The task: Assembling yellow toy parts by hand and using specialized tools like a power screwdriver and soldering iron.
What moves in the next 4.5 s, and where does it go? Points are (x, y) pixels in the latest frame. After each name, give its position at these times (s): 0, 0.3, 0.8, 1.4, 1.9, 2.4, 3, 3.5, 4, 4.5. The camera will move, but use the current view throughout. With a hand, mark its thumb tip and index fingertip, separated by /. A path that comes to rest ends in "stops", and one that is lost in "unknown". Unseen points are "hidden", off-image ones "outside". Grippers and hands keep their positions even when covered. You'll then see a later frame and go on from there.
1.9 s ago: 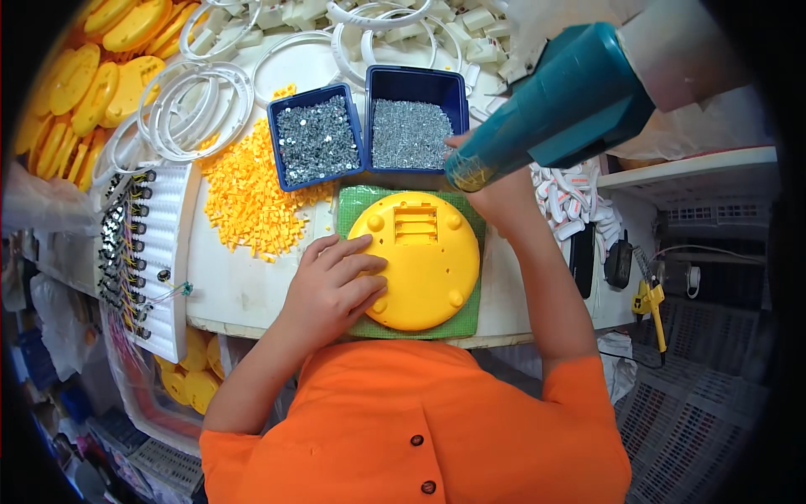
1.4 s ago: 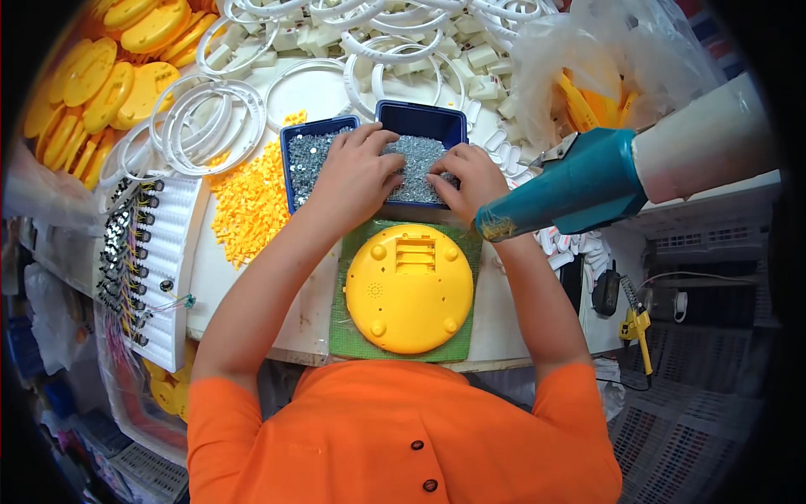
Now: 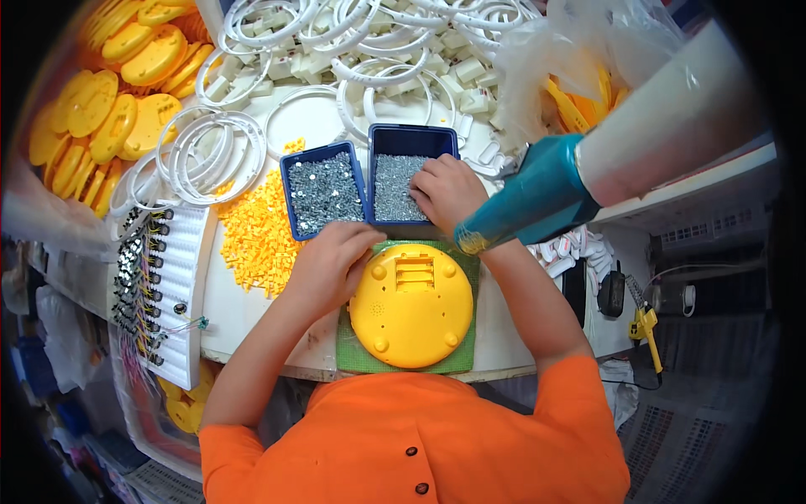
teal power screwdriver: (531, 198) (531, 198) (531, 198) (531, 198) (531, 198) (531, 198) (531, 198) (531, 198) (531, 198) (533, 269)
left hand: (367, 254)/(379, 239) (388, 191)/(386, 182) (383, 201)/(382, 193) (349, 292)/(349, 284) (354, 306)/(354, 288) (342, 270)/(342, 249) (391, 182)/(389, 175) (368, 277)/(367, 268) (382, 362)/(381, 356) (400, 292)/(402, 269)
right hand: (416, 195)/(416, 182) (427, 195)/(425, 187) (476, 289)/(476, 285) (480, 298)/(478, 295) (416, 191)/(420, 184) (433, 187)/(438, 182) (472, 346)/(476, 341) (450, 351)/(459, 344) (495, 231)/(473, 173) (580, 294)/(484, 226)

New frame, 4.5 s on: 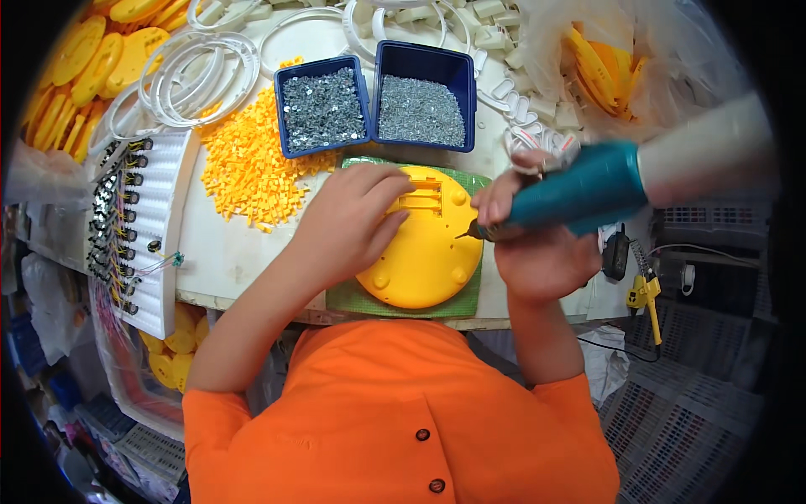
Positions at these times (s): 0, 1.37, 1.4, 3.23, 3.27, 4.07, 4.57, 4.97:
teal power screwdriver: (567, 195) (498, 269) (493, 265) (523, 160) (520, 148) (534, 158) (521, 173) (561, 196)
left hand: (404, 220)/(409, 193) (459, 211)/(445, 186) (461, 212)/(447, 186) (395, 224)/(372, 173) (399, 219)/(378, 168) (412, 202)/(405, 168) (458, 216)/(445, 188) (460, 211)/(443, 181)
right hand: (617, 229)/(512, 143) (521, 256)/(411, 228) (504, 248)/(401, 228) (575, 179)/(429, 93) (571, 169)/(428, 91) (581, 175)/(462, 98) (558, 193)/(472, 144) (602, 229)/(512, 138)

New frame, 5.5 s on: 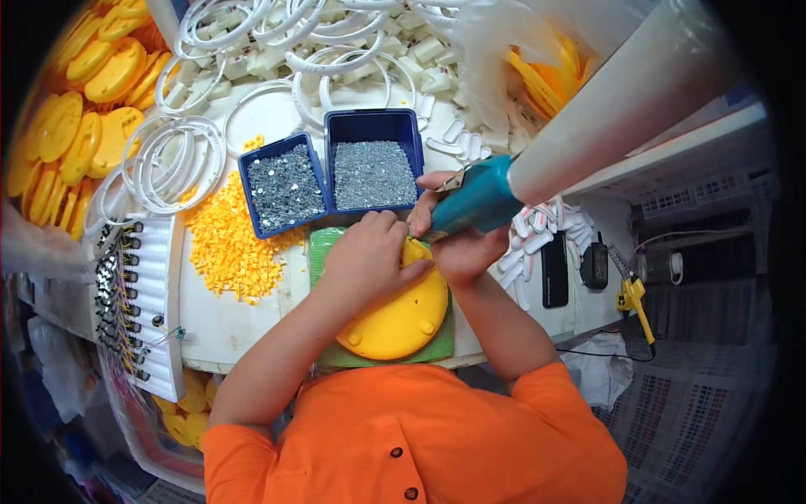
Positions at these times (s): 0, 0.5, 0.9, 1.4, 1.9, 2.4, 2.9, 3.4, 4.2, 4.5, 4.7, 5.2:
round yellow toy with battery compartment: (385, 296) (388, 300) (380, 293) (380, 291) (379, 282) (379, 282) (392, 285) (389, 287) (368, 279) (380, 338) (382, 342) (90, 420)
teal power screwdriver: (471, 203) (467, 210) (534, 283) (504, 288) (504, 370) (477, 368) (407, 393) (411, 375) (429, 221) stops
left hand: (425, 264)/(400, 235) (424, 267)/(403, 242) (444, 310)/(442, 281) (445, 306)/(443, 276) (418, 340)/(417, 299) (413, 337)/(416, 298) (366, 345)/(377, 312) (364, 339)/(382, 311) (348, 317)/(342, 274) (348, 378)/(363, 373) (354, 390)/(374, 388) (135, 494)/(123, 485)
right hand: (514, 215)/(425, 176) (515, 233)/(426, 184) (571, 308)/(492, 241) (533, 307)/(463, 250) (536, 377)/(451, 316) (507, 369)/(434, 316) (455, 374)/(370, 345) (458, 346)/(377, 316) (416, 302)/(404, 252) (416, 313)/(403, 312) (426, 313)/(417, 310) (416, 266)/(407, 266)

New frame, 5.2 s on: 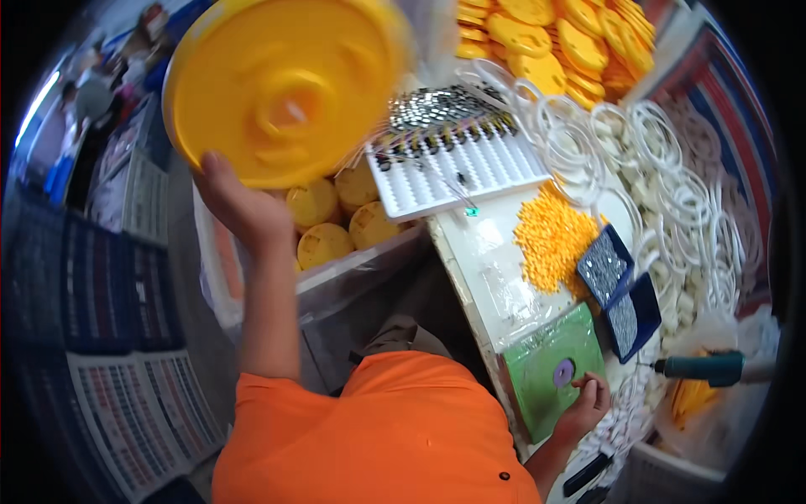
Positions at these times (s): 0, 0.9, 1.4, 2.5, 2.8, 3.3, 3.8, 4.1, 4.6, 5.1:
round yellow toy with battery compartment: (287, 88) (247, 193) (247, 193) hidden hidden hidden hidden hidden hidden hidden
open yellow toy shell: hidden hidden hidden (558, 30) (560, 288) (544, 366) (542, 376) (544, 371) (550, 370) (564, 376)
small white gearbox: hidden hidden hidden hidden hidden hidden hidden (617, 417) (555, 371) (560, 376)
left hand: (232, 160)/(223, 137) (279, 213)/(268, 198) (322, 123)/(326, 115) (548, 54)/(544, 39) (521, 276)/(533, 256) (500, 380)/(528, 361) (497, 393)/(524, 370) (502, 384)/(527, 364) (508, 386)/(535, 368) (542, 374)/(579, 348)
right hand: (593, 382)/(587, 376) (528, 345)/(522, 341) (539, 356)/(542, 351) (524, 353)/(527, 350) (547, 354)/(547, 334) (631, 365)/(633, 362) (672, 306)/(677, 305) (619, 392)/(629, 388) (562, 377)/(572, 369) (556, 387)/(564, 387)

